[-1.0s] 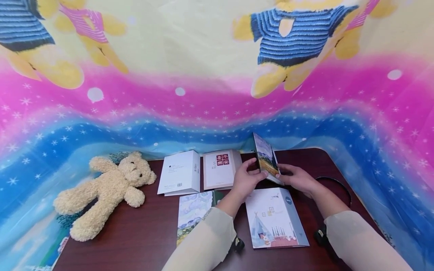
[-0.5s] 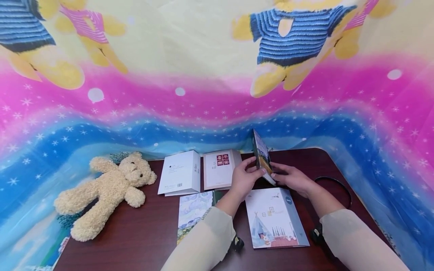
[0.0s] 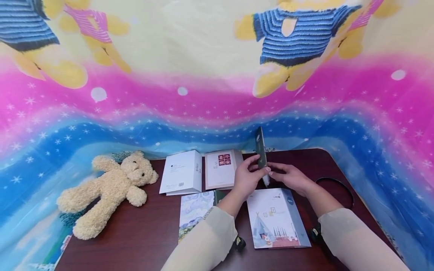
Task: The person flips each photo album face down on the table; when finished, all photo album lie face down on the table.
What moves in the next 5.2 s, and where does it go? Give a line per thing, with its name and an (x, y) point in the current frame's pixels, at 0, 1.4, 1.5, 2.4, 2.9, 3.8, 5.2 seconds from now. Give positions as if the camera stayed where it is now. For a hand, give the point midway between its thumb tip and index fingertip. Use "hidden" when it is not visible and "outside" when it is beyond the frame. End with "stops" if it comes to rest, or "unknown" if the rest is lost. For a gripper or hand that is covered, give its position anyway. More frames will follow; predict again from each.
green photo album with landscape painting cover: (262, 156) (267, 152) (268, 153) (271, 154) (272, 155) (270, 159) (268, 165)
left hand: (268, 161) (274, 163) (274, 163) (275, 167) (276, 170) (275, 177) (271, 181)
right hand: (271, 168) (275, 143) (275, 144) (280, 147) (283, 148) (288, 152) (289, 165)

